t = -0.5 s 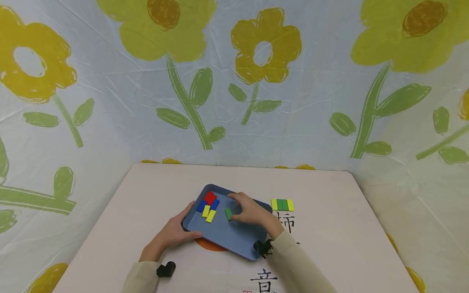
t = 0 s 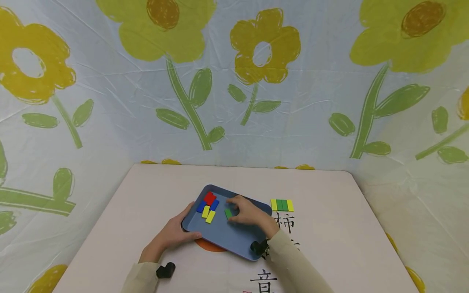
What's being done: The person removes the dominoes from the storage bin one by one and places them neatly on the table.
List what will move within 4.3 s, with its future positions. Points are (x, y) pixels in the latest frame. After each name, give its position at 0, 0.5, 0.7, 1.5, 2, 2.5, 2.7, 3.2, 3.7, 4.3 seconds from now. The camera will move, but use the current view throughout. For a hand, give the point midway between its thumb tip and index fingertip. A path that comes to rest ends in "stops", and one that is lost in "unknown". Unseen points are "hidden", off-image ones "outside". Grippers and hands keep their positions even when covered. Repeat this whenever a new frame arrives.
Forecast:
green domino: (229, 213) (229, 214) (229, 214) (229, 211) (237, 206) (250, 200) (256, 200) (268, 202) (280, 205) (292, 205)
right hand: (227, 213) (226, 215) (226, 216) (227, 214) (235, 208) (248, 202) (255, 201) (267, 202) (279, 206) (292, 206)

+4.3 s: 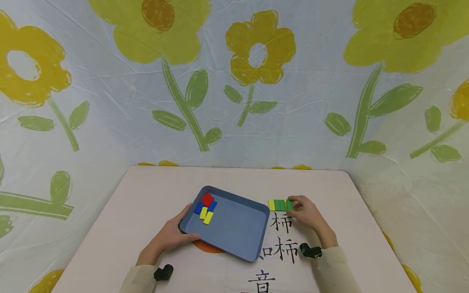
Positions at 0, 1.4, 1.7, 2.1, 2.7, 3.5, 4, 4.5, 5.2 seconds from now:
right hand: (289, 206) (293, 208) (293, 208) (292, 208) (292, 208) (287, 198) (261, 190) (237, 190) (214, 206)

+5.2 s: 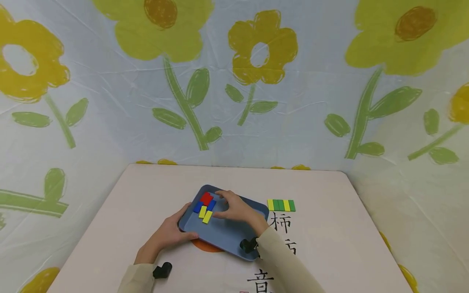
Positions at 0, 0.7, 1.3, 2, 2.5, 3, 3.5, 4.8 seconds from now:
blue domino: (212, 206) (213, 209) (218, 208) (218, 209) (221, 210) (232, 202) (252, 197) (290, 203)
right hand: (214, 205) (209, 211) (215, 209) (215, 212) (219, 213) (231, 204) (252, 198) (289, 205)

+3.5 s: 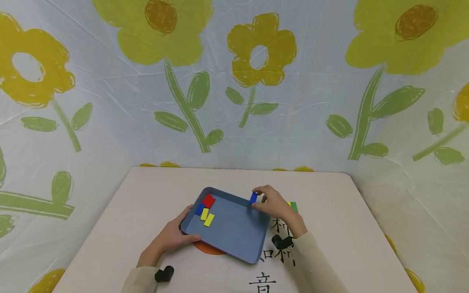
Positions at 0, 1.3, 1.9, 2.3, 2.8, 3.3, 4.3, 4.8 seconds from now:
blue domino: (254, 199) (292, 204) (303, 208) stops
right hand: (253, 200) (291, 207) (303, 210) (303, 211) (301, 210) (301, 210) (296, 205) (278, 192)

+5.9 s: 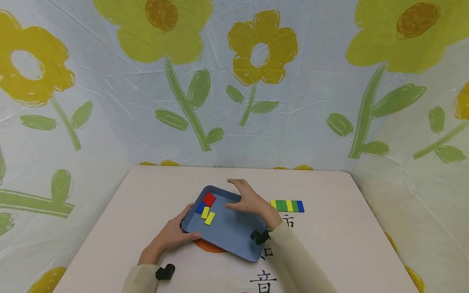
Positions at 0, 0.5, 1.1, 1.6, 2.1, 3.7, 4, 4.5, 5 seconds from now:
yellow domino: (210, 218) (210, 218) (210, 218) (215, 214) (215, 214) (240, 201) (247, 202) (262, 198) (284, 198)
right hand: (227, 194) (215, 209) (212, 220) (213, 213) (214, 214) (239, 204) (246, 203) (262, 200) (284, 200)

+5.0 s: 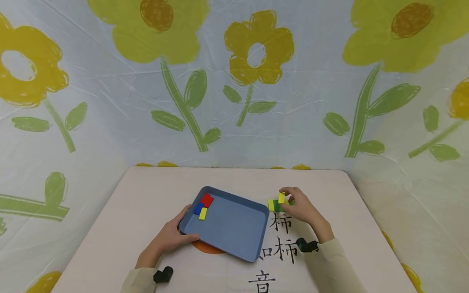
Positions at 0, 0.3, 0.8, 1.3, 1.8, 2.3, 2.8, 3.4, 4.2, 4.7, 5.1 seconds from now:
yellow domino: (281, 198) (291, 200) (299, 203) (304, 205) stops
right hand: (281, 199) (292, 202) (299, 205) (304, 208) (305, 208) (304, 208) (304, 208) (303, 200) (260, 188) (233, 193) (220, 197)

